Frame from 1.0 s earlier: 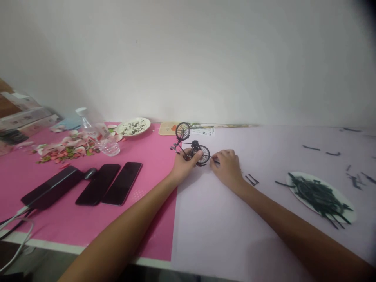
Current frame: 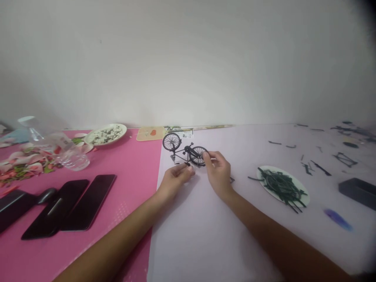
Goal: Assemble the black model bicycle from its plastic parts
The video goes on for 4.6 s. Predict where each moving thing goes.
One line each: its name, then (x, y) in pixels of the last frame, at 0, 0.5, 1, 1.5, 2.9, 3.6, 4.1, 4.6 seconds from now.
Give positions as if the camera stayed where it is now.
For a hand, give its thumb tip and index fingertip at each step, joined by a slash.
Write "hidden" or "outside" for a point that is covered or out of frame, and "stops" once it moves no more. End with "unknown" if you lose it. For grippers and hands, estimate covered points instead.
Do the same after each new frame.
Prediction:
black model bicycle: (185, 151) (179, 158) (174, 154) (170, 152) (174, 153) stops
left hand: (192, 166)/(191, 165) (182, 157)/(196, 163) (181, 159)/(185, 163) (180, 158)/(182, 160) (188, 167)/(185, 165) (189, 166)/(186, 167) (188, 164)/(186, 163) (189, 165)/(188, 164)
right hand: (205, 153)/(204, 157) (193, 164)/(190, 163) (189, 169)/(189, 165) (199, 159)/(196, 160) (190, 168)/(190, 168) (191, 167)/(190, 168) (202, 157)/(204, 159) (213, 167)/(217, 170)

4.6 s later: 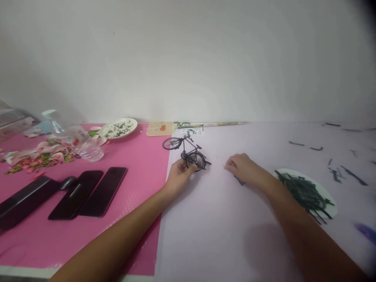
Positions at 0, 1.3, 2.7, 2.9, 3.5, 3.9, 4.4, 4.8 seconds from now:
left hand: (199, 163)/(197, 162) (192, 161)/(190, 160) (191, 161)/(190, 161) (191, 162)/(190, 161) (192, 162)/(191, 160) (193, 163)/(192, 161) (194, 164)/(192, 162) (195, 165)/(194, 164)
right hand: (224, 166)/(229, 170) (204, 163)/(203, 164) (204, 163)/(203, 164) (204, 163)/(203, 164) (204, 164)/(202, 166) (202, 167)/(204, 165) (201, 172)/(198, 170) (201, 169)/(200, 169)

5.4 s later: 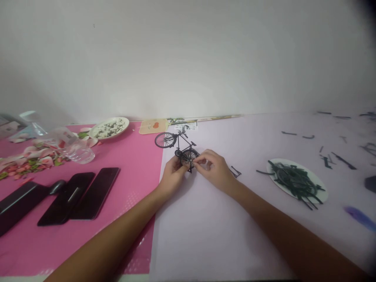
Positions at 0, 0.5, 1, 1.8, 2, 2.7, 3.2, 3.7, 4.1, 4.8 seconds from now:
right hand: (196, 163)/(194, 164) (196, 163)/(194, 163) (219, 151)/(218, 154) (227, 162)/(226, 164) (226, 161)/(225, 163) (200, 157)/(198, 158) (194, 162)/(192, 162) stops

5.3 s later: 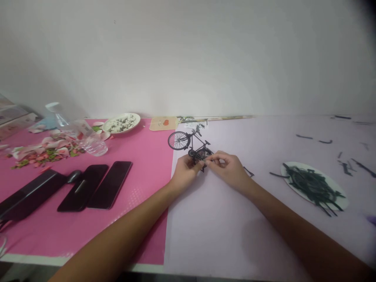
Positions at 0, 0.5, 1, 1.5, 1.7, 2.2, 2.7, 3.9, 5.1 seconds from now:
black model bicycle: (193, 145) (186, 145) (184, 145) (182, 144) (182, 144) (182, 144) (182, 144) (183, 144) (187, 145)
left hand: (207, 161)/(203, 163) (201, 156)/(200, 155) (199, 156)/(198, 155) (198, 154)/(197, 155) (197, 155)/(196, 155) (198, 155)/(196, 155) (197, 155)/(196, 154) (198, 155)/(197, 156) (203, 160)/(200, 158)
right hand: (207, 161)/(206, 162) (213, 156)/(211, 156) (211, 159)/(207, 158) (218, 156)/(210, 158) (217, 154)/(212, 156) (217, 153)/(211, 154) (215, 154)/(209, 154) (212, 156)/(207, 158) (210, 160)/(213, 163)

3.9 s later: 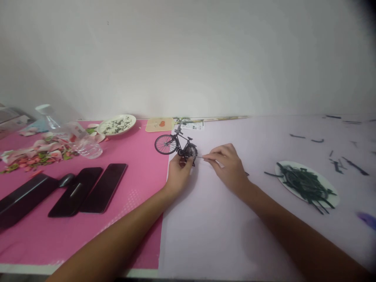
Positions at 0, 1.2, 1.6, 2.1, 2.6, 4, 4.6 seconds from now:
black model bicycle: (178, 145) (182, 146) (182, 146) (185, 146) (183, 146) (185, 148) (185, 148)
left hand: (193, 156)/(192, 157) (198, 161)/(195, 159) (198, 162)/(195, 159) (200, 164)/(197, 160) (198, 162)/(195, 159) (205, 163)/(204, 159) (204, 163)/(203, 161)
right hand: (207, 157)/(202, 159) (205, 160)/(208, 163) (206, 162)/(209, 164) (206, 159)/(217, 170) (206, 163)/(210, 164) (205, 161)/(202, 162) (205, 161)/(202, 163)

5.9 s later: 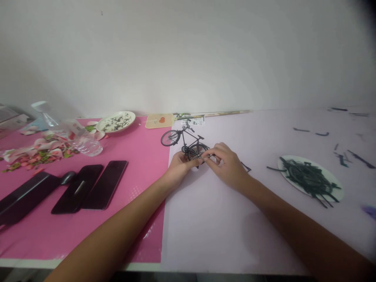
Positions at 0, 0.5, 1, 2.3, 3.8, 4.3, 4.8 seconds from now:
left hand: (205, 160)/(204, 155) (206, 159)/(204, 157) (198, 154)/(195, 151) (198, 155)/(197, 153) stops

